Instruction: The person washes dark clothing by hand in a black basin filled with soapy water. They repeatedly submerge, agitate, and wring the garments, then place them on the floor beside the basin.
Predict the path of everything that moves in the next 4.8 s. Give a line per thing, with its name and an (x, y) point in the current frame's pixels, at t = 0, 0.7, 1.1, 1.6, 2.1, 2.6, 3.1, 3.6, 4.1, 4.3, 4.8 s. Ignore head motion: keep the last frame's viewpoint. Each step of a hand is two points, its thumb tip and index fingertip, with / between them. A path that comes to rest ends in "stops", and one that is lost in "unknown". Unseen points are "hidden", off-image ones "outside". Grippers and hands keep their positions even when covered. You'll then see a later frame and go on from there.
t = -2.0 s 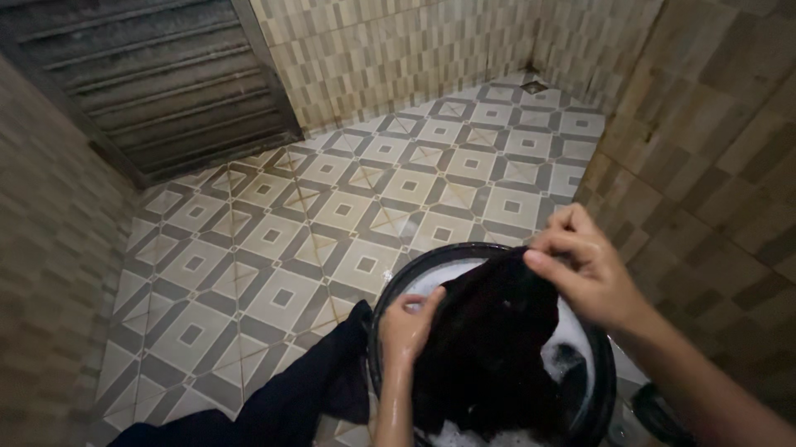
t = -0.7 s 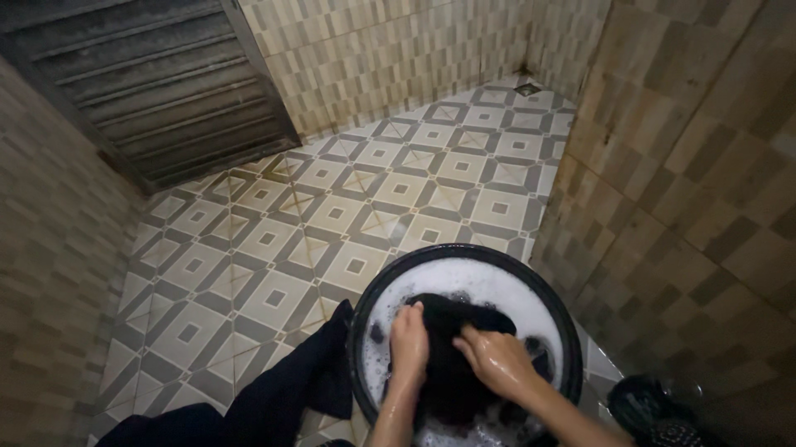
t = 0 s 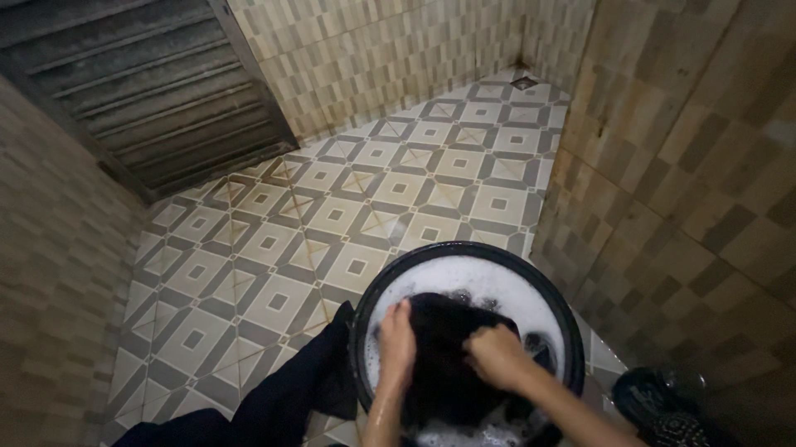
black garment: (450, 354) (474, 354) (474, 346) (462, 358) (466, 364) (487, 354) (490, 340) (454, 349) (465, 364) (440, 353) (416, 336)
left hand: (403, 304)/(404, 304) (469, 334)/(442, 310) (435, 345)/(423, 329) (412, 316)/(419, 315) (427, 312)/(426, 306) (456, 305)/(447, 289) (432, 322)/(432, 305) (419, 309)/(429, 298) (442, 346)/(425, 324) (399, 302)/(390, 298) (309, 231)/(322, 241)
right hand: (467, 359)/(469, 351) (482, 305)/(484, 303) (506, 291)/(504, 295) (490, 319)/(488, 309) (487, 360)/(485, 357) (505, 287)/(496, 287) (538, 250)/(532, 250) (475, 336)/(478, 309) (483, 338)/(465, 303) (451, 363)/(451, 324) (463, 345)/(458, 283)

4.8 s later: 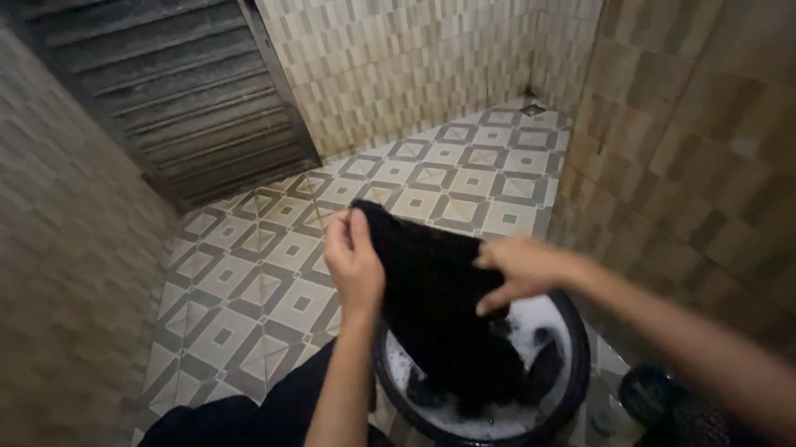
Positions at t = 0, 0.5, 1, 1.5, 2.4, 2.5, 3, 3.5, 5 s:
black garment: (442, 304) (492, 327) (484, 349) (481, 356) (498, 343) (512, 349) (495, 350) (505, 246) (474, 291)
left hand: (357, 212)/(365, 223) (450, 312)/(456, 291) (481, 396)/(460, 367) (479, 407)/(464, 380) (462, 289)/(475, 291) (450, 281)/(457, 284) (442, 306)/(451, 294) (449, 345)/(499, 352) (510, 373)/(465, 323)
right hand: (480, 315)/(475, 266) (521, 280)/(513, 244) (494, 387)/(493, 354) (499, 386)/(490, 367) (475, 271)/(482, 279) (466, 302)/(475, 310) (457, 309)/(474, 297) (550, 117)/(572, 88) (489, 232)/(474, 227)

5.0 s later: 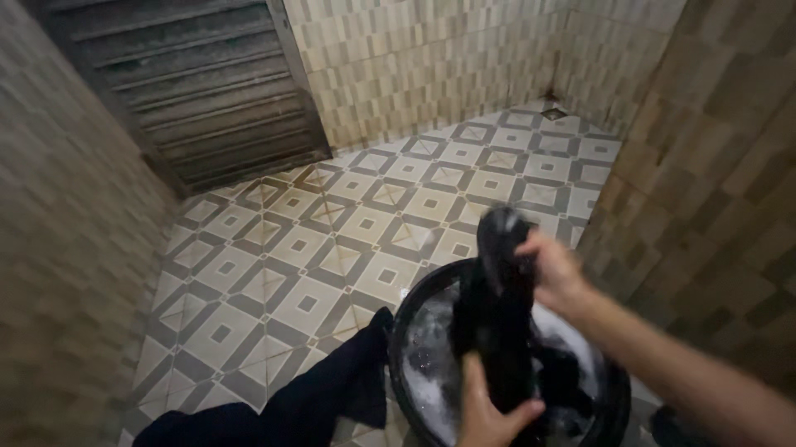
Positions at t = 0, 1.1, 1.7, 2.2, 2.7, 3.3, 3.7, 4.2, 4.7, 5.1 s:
black garment: (500, 310) (480, 311) (495, 321) (503, 345) (500, 293) (552, 278) (545, 270) (359, 272) outside outside
left hand: (538, 407)/(485, 344) (454, 305)/(447, 269) (520, 370)/(439, 289) (535, 341)/(498, 310) (539, 307)/(512, 281) (532, 361)/(499, 294) (518, 351)/(484, 302) (336, 380)/(279, 321) outside outside
right hand: (521, 246)/(503, 239) (538, 315)/(538, 295) (492, 301)/(497, 265) (468, 312)/(484, 281) (492, 350)/(505, 305) (525, 303)/(520, 295) (525, 286)/(530, 274) (344, 293)/(341, 280) outside outside

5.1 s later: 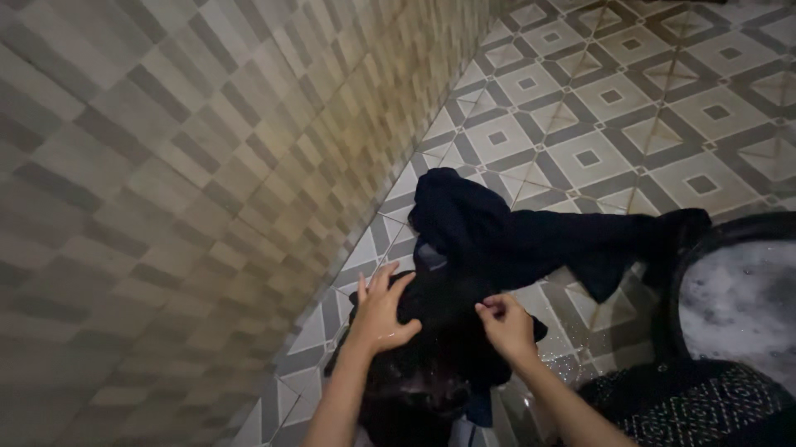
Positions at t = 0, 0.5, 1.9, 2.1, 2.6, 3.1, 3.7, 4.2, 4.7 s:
black garment: (442, 317) (515, 231) stops
navy blue garment: (529, 242) (529, 242) (529, 242) (574, 210) (613, 161) hidden outside outside outside
dark maroon clothes bundle: (417, 385) (404, 403) (407, 288) stops
left hand: (419, 323)/(411, 272) (376, 382)/(356, 385) (590, 240)/(594, 199) (540, 242)/(541, 220) (529, 168)/(536, 143) outside outside (721, 403)/(718, 353) outside
right hand: (479, 306)/(487, 305) (412, 399)/(435, 303) (677, 206)/(680, 186) outside outside outside outside (771, 434)/outside (781, 428)/(792, 411)

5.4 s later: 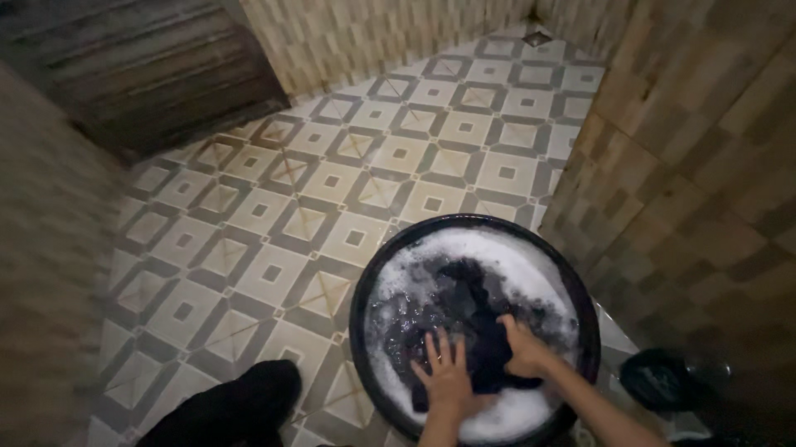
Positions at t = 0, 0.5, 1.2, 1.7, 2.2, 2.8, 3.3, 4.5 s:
navy blue garment: (473, 335) (467, 335) (478, 336) (471, 234) (461, 239) (457, 303) (461, 297) (432, 387)
left hand: (494, 402)/(457, 337) (474, 392)/(464, 381) (456, 364)/(441, 341) (351, 78)/(325, 16) (388, 133)/(365, 121) (473, 381)/(445, 335) (453, 379)/(444, 363) (355, 402)/(369, 385)
right hand: (507, 366)/(498, 320) (490, 370)/(491, 348) (463, 298)/(472, 274) outside/(533, 29) (511, 87)/(525, 97) (482, 359)/(475, 324) (478, 377)/(472, 357) outside/(380, 437)

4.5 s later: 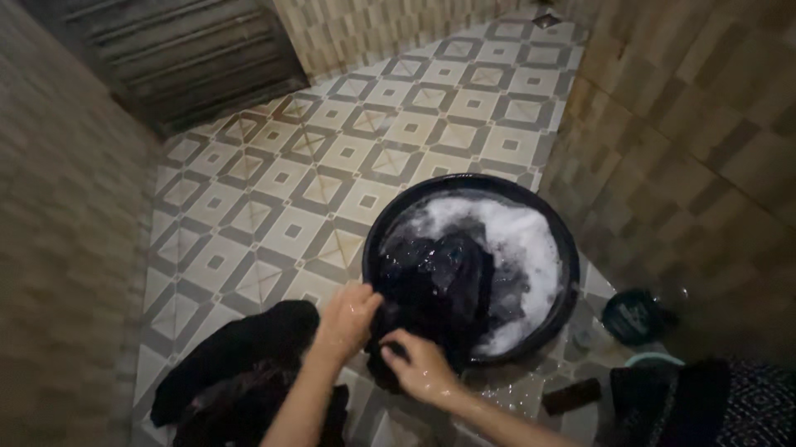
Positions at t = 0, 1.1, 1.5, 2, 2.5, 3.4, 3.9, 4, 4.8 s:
navy blue garment: (429, 298) (440, 302) (435, 298) (443, 297) (434, 325) (423, 327) (418, 331) (417, 331) (419, 340)
grey soap bar: (581, 338) hidden hidden hidden (588, 307) (564, 304) (433, 314) (431, 316) (405, 297)
left hand: (366, 315)/(378, 301) (402, 339)/(391, 338) (397, 342)/(383, 340) (428, 325)/(401, 300) (379, 338)/(368, 340) (327, 338)/(344, 331) (374, 363)/(372, 364) (376, 360)/(375, 362) (378, 356)/(382, 351)
right hand: (385, 354)/(386, 344) (518, 344)/(521, 337) (490, 323)/(497, 312) (508, 332)/(497, 308) (593, 320)/(609, 294) (571, 336)/(574, 304) (435, 344)/(420, 308) (434, 348)/(422, 315) (429, 324)/(403, 300)

